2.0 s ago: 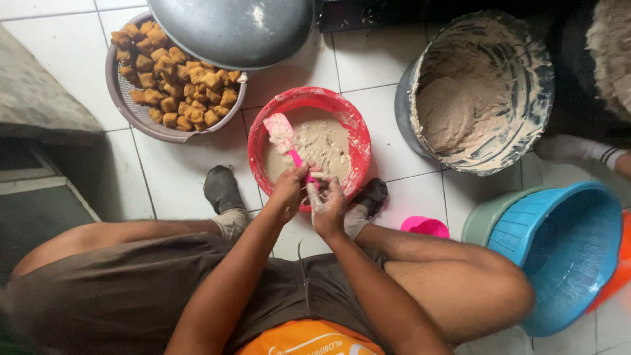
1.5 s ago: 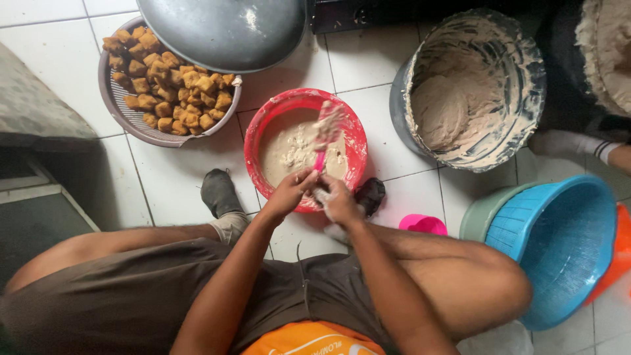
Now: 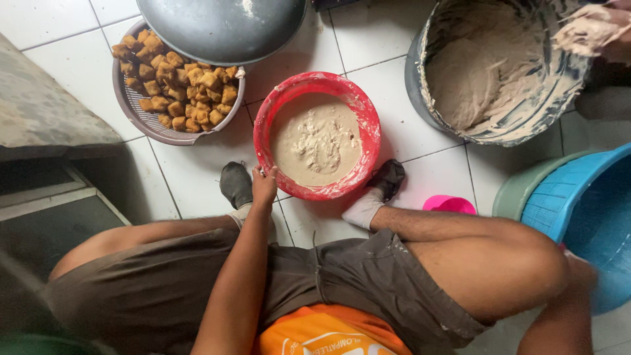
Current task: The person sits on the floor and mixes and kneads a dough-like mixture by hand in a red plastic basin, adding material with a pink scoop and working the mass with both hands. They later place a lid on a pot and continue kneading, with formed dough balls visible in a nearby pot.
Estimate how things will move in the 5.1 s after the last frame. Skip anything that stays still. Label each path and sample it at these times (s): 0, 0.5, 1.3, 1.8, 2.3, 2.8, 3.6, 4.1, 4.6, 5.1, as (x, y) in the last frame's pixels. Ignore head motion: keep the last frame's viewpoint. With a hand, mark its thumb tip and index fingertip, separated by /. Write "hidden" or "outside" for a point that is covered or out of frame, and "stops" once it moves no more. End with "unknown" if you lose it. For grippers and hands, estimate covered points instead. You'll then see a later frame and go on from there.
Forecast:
dark dough-smeared bucket: (499, 62) (499, 62) (492, 56) (490, 58) (502, 49) (499, 50) (460, 87) stops
left hand: (275, 165)/(265, 161) (276, 167)/(270, 167) (281, 170)/(275, 168) (280, 172)/(276, 168) (280, 172)/(277, 170) (282, 170)/(275, 165) (274, 167)/(255, 159) (270, 162)/(242, 141) stops
right hand: (577, 263)/(582, 261) (604, 186)/(611, 180) (432, 131)/(431, 120) (440, 126)/(439, 114) (465, 130)/(467, 125) (450, 126)/(450, 131) (340, 156)/(346, 143) (346, 142)/(348, 138) (348, 134)/(349, 131) (332, 130)/(336, 127)

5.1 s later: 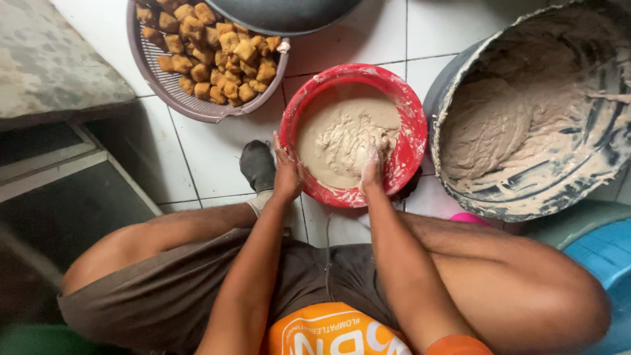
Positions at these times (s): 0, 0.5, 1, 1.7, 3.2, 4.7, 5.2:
beige dough mass: (348, 140) (347, 139) (343, 141) (339, 144) (348, 156) (342, 140) (349, 144)
left hand: (301, 161)/(269, 131) (298, 161)/(269, 130) (294, 160)/(271, 126) (284, 144)/(275, 126) (302, 159)/(282, 142) (303, 161)/(281, 149) (281, 125)/(287, 130)
right hand: (377, 137)/(379, 128) (356, 139)/(351, 127) (339, 143)/(329, 134) (323, 155)/(324, 142) (445, 171)/(429, 164) (354, 133)/(381, 124) (400, 114)/(395, 108)

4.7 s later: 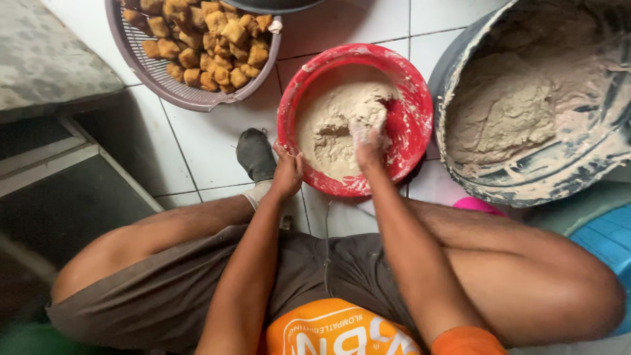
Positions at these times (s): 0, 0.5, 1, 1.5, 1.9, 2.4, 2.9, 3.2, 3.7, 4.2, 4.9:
red plastic basin: (355, 120) (355, 119) (355, 91) (355, 92) (352, 96) (348, 102) (347, 111) (347, 112) (348, 111) (349, 108) (353, 111)
beige dough mass: (343, 124) (350, 128) (338, 110) (338, 110) (337, 110) (338, 111) (337, 120) (341, 124) (341, 119) (341, 119) (343, 124)
left hand: (302, 148)/(280, 136) (278, 110)/(284, 115) (277, 110)/(284, 115) (274, 110)/(283, 115) (269, 111)/(281, 108) (273, 125)/(284, 125) (275, 126)/(285, 128) (277, 130)/(287, 136) (278, 130)/(287, 136) (283, 132)/(284, 136) (288, 136)/(280, 139)
right hand: (355, 117)/(384, 106) (404, 95)/(399, 88) (352, 76)/(358, 73) (333, 76)/(330, 71) (309, 140)/(329, 110) (318, 144)/(323, 124) (331, 150)/(348, 118) (402, 172)/(406, 143) (525, 155)/(536, 142) (376, 138)/(367, 135) (368, 139)/(370, 134)

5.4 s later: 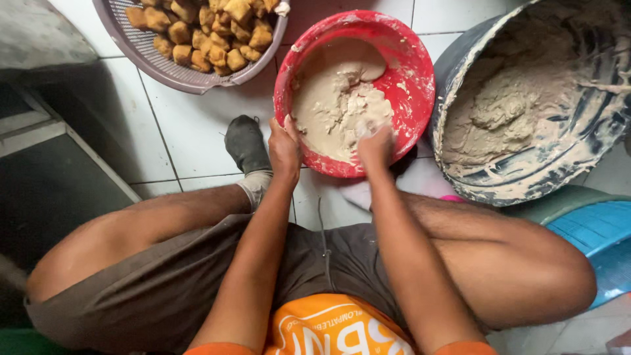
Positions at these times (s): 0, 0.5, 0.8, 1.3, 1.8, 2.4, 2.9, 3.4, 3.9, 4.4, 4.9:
red plastic basin: (354, 95) (358, 101) (358, 100) (356, 104) (355, 103) (359, 99) (358, 104) (354, 109) (355, 110) (352, 123) (349, 127)
beige dough mass: (340, 108) (342, 111) (336, 110) (335, 108) (335, 115) (330, 117) (332, 118) (329, 112) (335, 114) (338, 130) (358, 161)
left hand: (289, 117)/(283, 122) (288, 104)/(281, 107) (287, 104)/(280, 107) (286, 102)/(278, 106) (284, 101)/(285, 106) (287, 95)/(286, 104) (297, 90)/(293, 97) (295, 73)/(294, 81) (296, 74)/(291, 84) (295, 93)/(287, 101) (293, 104)/(278, 106)
right hand: (363, 123)/(374, 125) (378, 54)/(367, 61) (356, 58)/(355, 70) (316, 112)/(334, 99) (353, 67)/(360, 58) (322, 73)/(337, 72) (311, 104)/(321, 91) (303, 107)/(305, 83) (309, 121)/(316, 105) (316, 158)/(330, 137) (404, 174)/(413, 150)

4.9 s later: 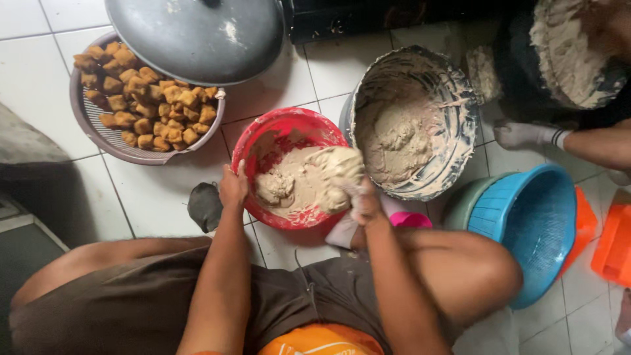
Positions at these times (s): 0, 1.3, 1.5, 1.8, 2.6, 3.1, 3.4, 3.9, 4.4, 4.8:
red plastic basin: (293, 169) (295, 164) (295, 165) (295, 164) (297, 161) (295, 156) (295, 163) (297, 168) (296, 174) (291, 170)
beige dough mass: (303, 180) (292, 192) (292, 192) (292, 193) (291, 197) (283, 198) (279, 197) (277, 203) (286, 210) (359, 165)
left hand: (243, 158)/(231, 166) (242, 165)/(237, 170) (242, 165)/(237, 170) (241, 165)/(238, 170) (243, 164)/(240, 170) (238, 158)/(239, 166) (224, 162)/(235, 172) (237, 166)/(242, 176) (233, 161)/(236, 178) (232, 157)/(235, 176)
right hand: (341, 181)/(343, 164) (327, 178)/(317, 186) (326, 177)/(317, 182) (322, 175)/(318, 177) (295, 162)/(286, 163) (274, 178)/(271, 179) (277, 172)/(267, 176) (275, 185)/(266, 190) (294, 184)/(279, 185) (392, 150)/(369, 140)

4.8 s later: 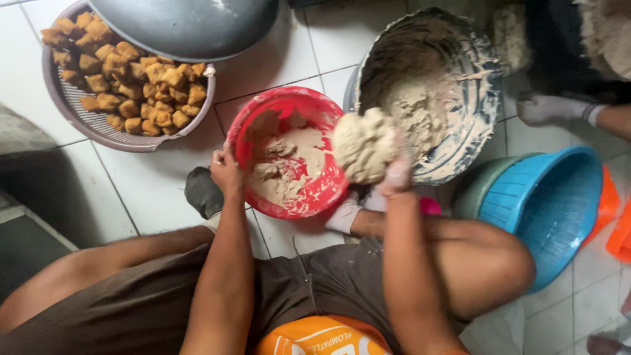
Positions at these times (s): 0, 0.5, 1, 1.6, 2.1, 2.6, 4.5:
red plastic basin: (290, 153) (288, 149) (292, 144) (292, 143) (287, 130) (285, 133) (270, 134)
beige dough mass: (365, 146) (417, 108) stops
left hand: (225, 140)/(230, 160) (221, 140)/(229, 159) (227, 144)/(231, 155) (227, 147)/(230, 153) (221, 145)/(226, 148) (217, 143)/(225, 155) (225, 173)/(230, 173)
right hand: (400, 134)/(374, 122) (438, 124)/(441, 122) (313, 153)/(310, 150) (323, 139)/(319, 137) (285, 120)/(286, 116) (251, 160)/(261, 145) (456, 185)/(461, 177)

